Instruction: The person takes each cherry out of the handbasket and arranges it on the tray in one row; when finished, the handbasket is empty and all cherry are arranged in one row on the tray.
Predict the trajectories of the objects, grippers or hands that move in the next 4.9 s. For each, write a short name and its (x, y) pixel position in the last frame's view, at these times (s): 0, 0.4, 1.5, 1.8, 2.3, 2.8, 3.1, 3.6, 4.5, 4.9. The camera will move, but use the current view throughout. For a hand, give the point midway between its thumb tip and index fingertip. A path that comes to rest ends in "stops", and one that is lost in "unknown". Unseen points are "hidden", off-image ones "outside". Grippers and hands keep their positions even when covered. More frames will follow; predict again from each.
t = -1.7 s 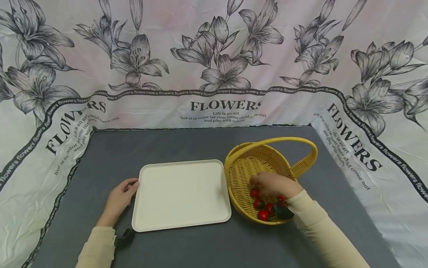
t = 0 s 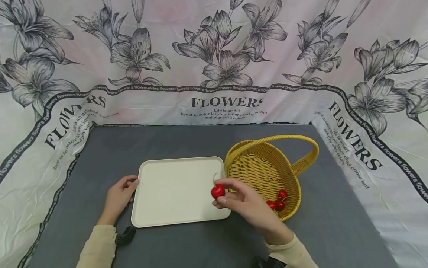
red cherry: (218, 191) (179, 184) (147, 171) stops
dark red cherry: (257, 202) (257, 202) (257, 202) (257, 202) (257, 202) (257, 202) (257, 202) (257, 200) (260, 189) (257, 181)
right hand: (221, 191) (181, 182) (151, 171) (150, 171) (157, 171) (233, 197) (260, 190) (261, 200) (260, 189) (254, 183)

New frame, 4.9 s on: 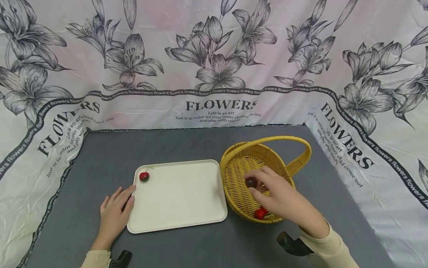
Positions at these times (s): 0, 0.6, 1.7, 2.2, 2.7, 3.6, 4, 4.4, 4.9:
dark red cherry: (251, 182) (199, 194) (161, 173) (159, 176) (159, 177) (157, 179) (158, 173) stops
right hand: (248, 184) (196, 197) (164, 174) (162, 176) (162, 177) (162, 178) (164, 175) (171, 180) (250, 201)

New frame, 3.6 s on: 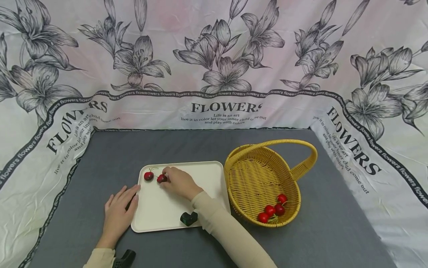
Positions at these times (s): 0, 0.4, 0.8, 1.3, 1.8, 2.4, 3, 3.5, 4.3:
red cherry: (282, 199) (282, 199) (282, 199) (282, 199) hidden hidden (274, 181) (255, 185) (203, 190)
right hand: (166, 179) (169, 176) (176, 180) (255, 204) (280, 194) (282, 197) (271, 183) (254, 187) (205, 190)

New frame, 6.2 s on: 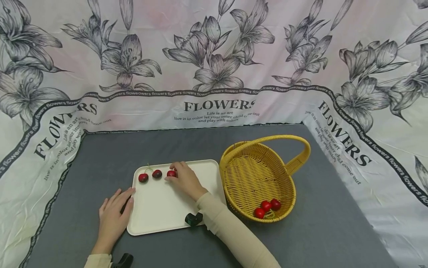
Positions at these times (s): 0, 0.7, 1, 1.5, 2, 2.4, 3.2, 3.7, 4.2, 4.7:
red cherry: (276, 205) (276, 205) hidden hidden hidden (270, 197) (265, 182) (257, 184) (220, 204) (195, 187)
right hand: (172, 172) (205, 210) (254, 195) (272, 201) (276, 204) (271, 198) (262, 182) (256, 185) (219, 206) (195, 188)

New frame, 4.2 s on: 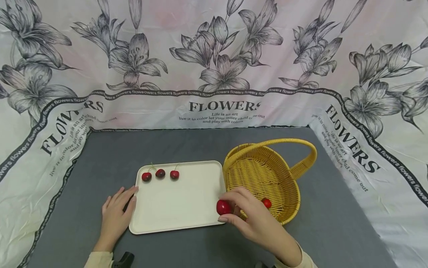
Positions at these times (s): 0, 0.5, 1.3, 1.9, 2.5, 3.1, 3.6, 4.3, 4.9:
red cherry: (223, 207) (198, 188) (185, 174) stops
red cherry: (266, 203) (266, 203) (266, 203) (266, 203) (266, 203) (266, 203) (266, 200) (257, 189) (219, 197)
right hand: (223, 208) (198, 189) (188, 174) (188, 174) (201, 191) (267, 192) (266, 201) (252, 190) (218, 198)

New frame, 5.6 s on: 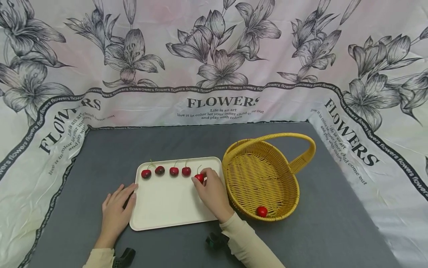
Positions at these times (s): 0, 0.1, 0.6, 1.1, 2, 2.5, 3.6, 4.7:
red cherry: (199, 179) (200, 175) (198, 169) stops
red cherry: (261, 211) (261, 211) (261, 211) (261, 211) (262, 212) (262, 213) (256, 189) (199, 188)
right hand: (201, 176) (201, 173) (198, 168) (200, 167) (249, 197) (261, 206) (252, 190) (200, 186)

